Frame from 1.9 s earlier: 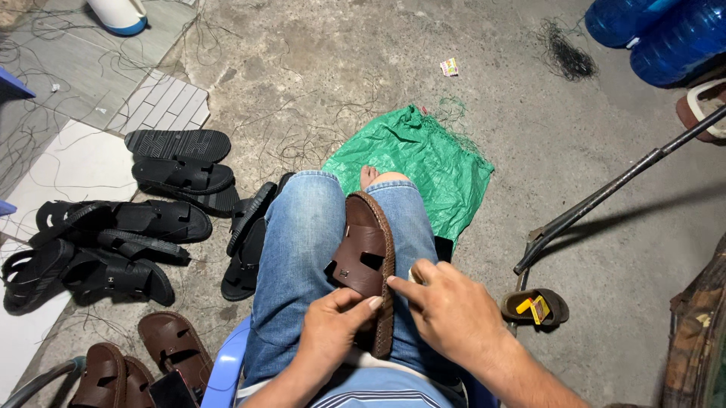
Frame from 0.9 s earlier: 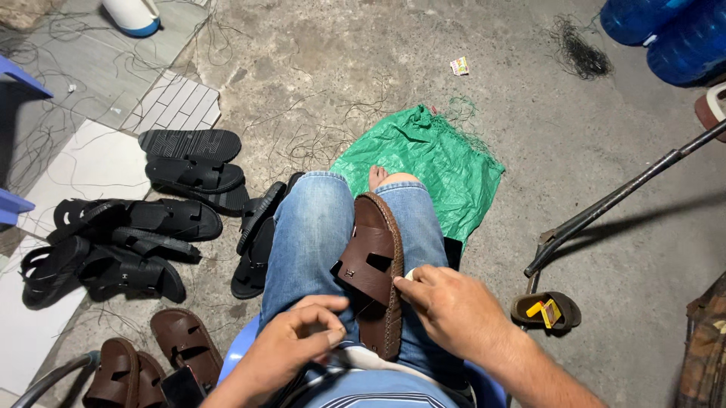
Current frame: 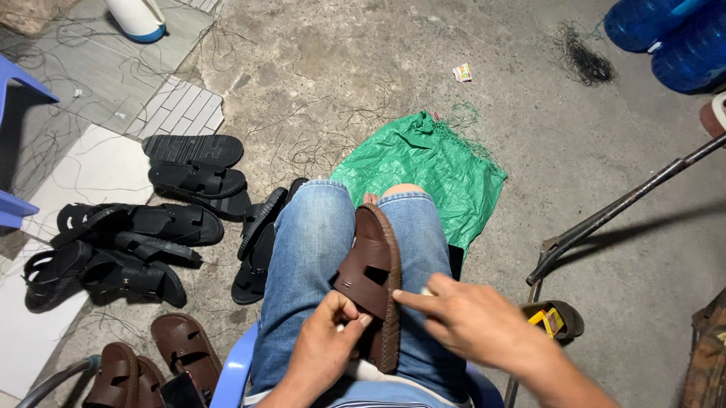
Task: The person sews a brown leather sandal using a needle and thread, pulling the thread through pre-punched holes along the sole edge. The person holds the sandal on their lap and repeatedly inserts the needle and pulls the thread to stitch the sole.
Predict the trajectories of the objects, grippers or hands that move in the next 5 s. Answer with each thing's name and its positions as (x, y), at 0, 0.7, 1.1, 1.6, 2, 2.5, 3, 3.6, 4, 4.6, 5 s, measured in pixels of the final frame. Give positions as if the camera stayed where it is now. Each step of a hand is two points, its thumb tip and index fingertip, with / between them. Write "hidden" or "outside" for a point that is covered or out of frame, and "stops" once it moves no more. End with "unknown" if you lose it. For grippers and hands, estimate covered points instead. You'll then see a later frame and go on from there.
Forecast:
sewing awl needle: (425, 292) (426, 322) (480, 295) (427, 303) (427, 294) (423, 306) (440, 297) (414, 288) (413, 290) (406, 287) (404, 286)
dark sewing thread: (354, 322) (396, 319) (422, 307) (362, 337) (353, 375) (342, 360) (302, 341) hidden hidden (347, 347) (346, 313)
left hand: (365, 320)/(351, 322) (384, 324)/(386, 321) (385, 343)/(387, 339) (351, 346)/(357, 341) unknown
right hand: (431, 317)/(401, 293) (403, 322)/(412, 324) (467, 275)/(470, 276) (408, 303)/(406, 296) (403, 298)/(405, 300) (395, 309)/(392, 306) (423, 312)/(413, 280) (420, 315)/(389, 296) (401, 319)/(391, 292) (403, 309)/(388, 297) (399, 310)/(387, 299)

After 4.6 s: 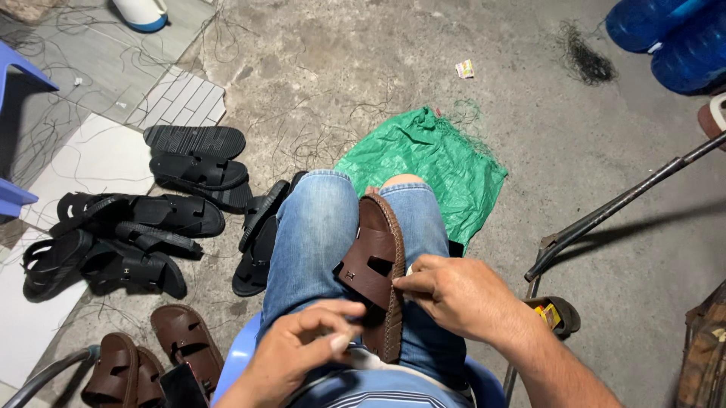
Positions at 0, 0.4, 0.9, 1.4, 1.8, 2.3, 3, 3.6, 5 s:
sewing awl needle: (411, 277) (409, 275) (461, 279) (434, 301) (502, 284) (455, 301) (569, 277) (432, 288) (490, 280)
dark sewing thread: (354, 333) (350, 303) (411, 283) (397, 299) (429, 291) (405, 313) (474, 270) (367, 325) (315, 299)
left hand: (345, 342)/(349, 340) (372, 304)/(353, 298) (366, 307)/(356, 300) (377, 302)/(380, 302) (379, 324)/(381, 312) (376, 335)/(383, 322) (370, 330)/(377, 320) (350, 350)/(358, 352) (272, 312)/(263, 288)
right hand: (408, 297)/(393, 286) (404, 298)/(392, 288) (470, 299)/(430, 271) (407, 303)/(427, 320) (489, 262)/(479, 258) (435, 307)/(421, 304) (578, 264)/(575, 281) (411, 285)/(409, 282) (492, 290)/(471, 266)

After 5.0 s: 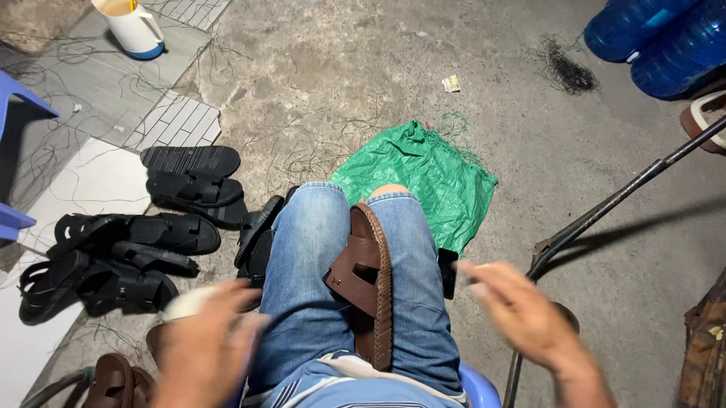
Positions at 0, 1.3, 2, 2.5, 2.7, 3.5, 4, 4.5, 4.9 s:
brown leather sandal: (364, 283) (369, 275) (369, 276) (366, 277) (369, 276) (365, 275) (364, 270) stops
sewing awl needle: (476, 281) (408, 279) (403, 275) (399, 275) (403, 278) (437, 300) (440, 278) (489, 258) (451, 273)
dark sewing thread: (306, 304) hidden (333, 329) (339, 305) (345, 305) (398, 296) (396, 278) (416, 274) (405, 274)
left hand: (263, 318)/(255, 294) (384, 310)/(388, 320) (326, 336)/(333, 336) (363, 304)/(342, 302) (372, 310)/(351, 304) (385, 309)/(388, 298) (384, 298)/(386, 278) (374, 289)/(376, 280) (392, 293)/(393, 275)
right hand: (477, 291)/(458, 268) (409, 305)/(389, 285) (410, 298)/(388, 283) (394, 297)/(383, 286) (401, 306)/(385, 283) (411, 315)/(400, 261) (406, 276)/(406, 275) (462, 250)/(456, 237) (422, 273)/(418, 272)

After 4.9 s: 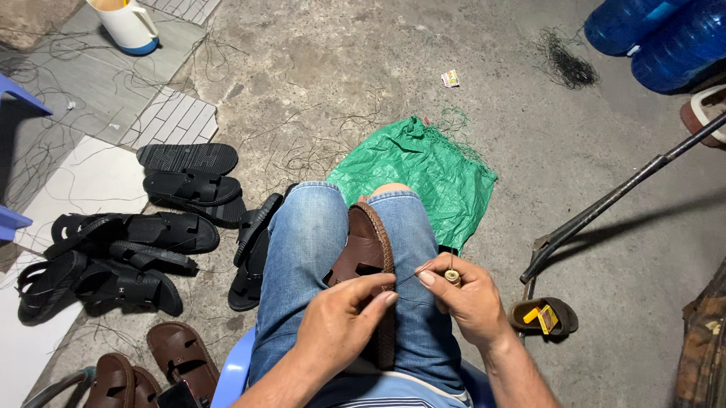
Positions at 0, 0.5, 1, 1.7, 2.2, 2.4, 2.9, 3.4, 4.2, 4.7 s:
sewing awl needle: (451, 275) (442, 269) (433, 270) (423, 307) (508, 279) (423, 300) (426, 291) (433, 295) (425, 298) (376, 295)
dark sewing thread: (406, 278) (403, 273) (398, 265) (389, 314) (409, 292) (364, 333) (319, 374) (350, 329) (356, 325) (331, 295)
left hand: (393, 298)/(394, 279) (396, 283)/(400, 278) (392, 277)/(400, 269) (379, 329)/(384, 326) (343, 328)/(346, 318) (330, 351)/(344, 335) outside (361, 335)/(352, 311) (352, 332)/(355, 348) (311, 300)/(320, 283)
right hand: (423, 276)/(419, 275) (413, 272)/(404, 251) (402, 270)/(400, 267) (397, 314)/(403, 321) (483, 265)/(479, 247) (400, 296)/(398, 290) (399, 292)/(401, 296) (404, 296)/(404, 298) (397, 298)/(399, 301) (379, 306)/(387, 300)

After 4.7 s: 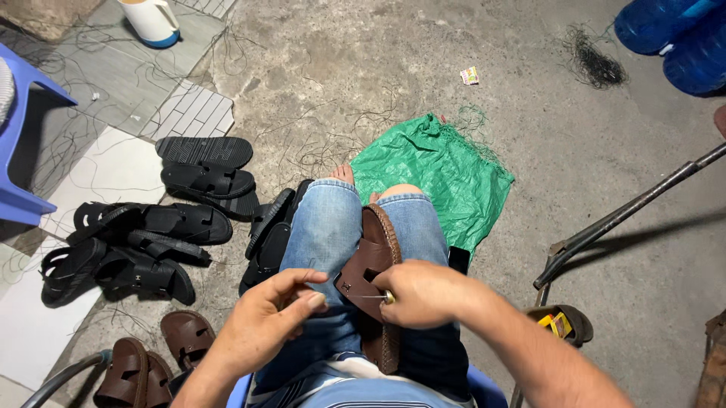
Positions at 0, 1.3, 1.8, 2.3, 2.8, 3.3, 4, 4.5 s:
brown leather sandal: (372, 283) (372, 283) (379, 275) (379, 276) (377, 276) (383, 268) (390, 271) (388, 279)
sewing awl needle: (383, 297) (483, 261) (425, 282) (430, 284) (416, 283) (413, 285) (425, 294) (422, 296)
dark sewing thread: (338, 295) (235, 308) hidden hidden hidden (373, 266) (408, 295) (392, 285)
left hand: (318, 299)/(328, 282) (68, 305)/(51, 293) (387, 312)/(381, 286) (389, 310)/(393, 292) (390, 306)/(392, 295) (364, 297)/(351, 303) (404, 315)/(409, 294) (383, 290)/(375, 275)
right hand: (386, 308)/(394, 303) (474, 258)/(464, 237) (430, 311)/(400, 287) (429, 310)/(403, 285) (413, 300)/(401, 285) (418, 314)/(401, 287) (420, 317)/(408, 290) (418, 318)/(408, 288)

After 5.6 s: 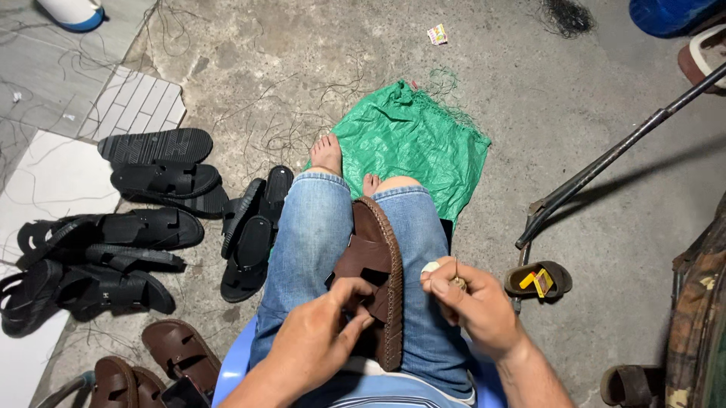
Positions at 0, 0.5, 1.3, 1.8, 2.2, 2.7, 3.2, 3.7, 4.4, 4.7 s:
sewing awl needle: (457, 282) (417, 306) (437, 297) (436, 293) (439, 303) (426, 275) (426, 275) (423, 275) (414, 282) (411, 280)
dark sewing thread: (399, 289) (380, 303) (351, 340) (384, 282) (406, 310) (319, 276) (301, 305) (292, 305) (400, 305) (380, 278)
left hand: (367, 320)/(366, 292) (377, 347)/(375, 311) (302, 381)/(323, 401) (375, 289)/(385, 285) (404, 325)/(410, 302) (261, 279)/(265, 250) (389, 303)/(387, 289) (395, 300)/(396, 292) (396, 315)/(405, 310) (374, 294)/(373, 276)
right hand: (436, 283)/(429, 294) (387, 306)/(381, 301) (411, 299)/(410, 299) (409, 289)/(404, 285) (409, 310)/(410, 313) (433, 302)/(402, 280) (430, 300)/(401, 282) (424, 292)/(404, 279) (415, 306)/(403, 283) (413, 304)/(401, 282)

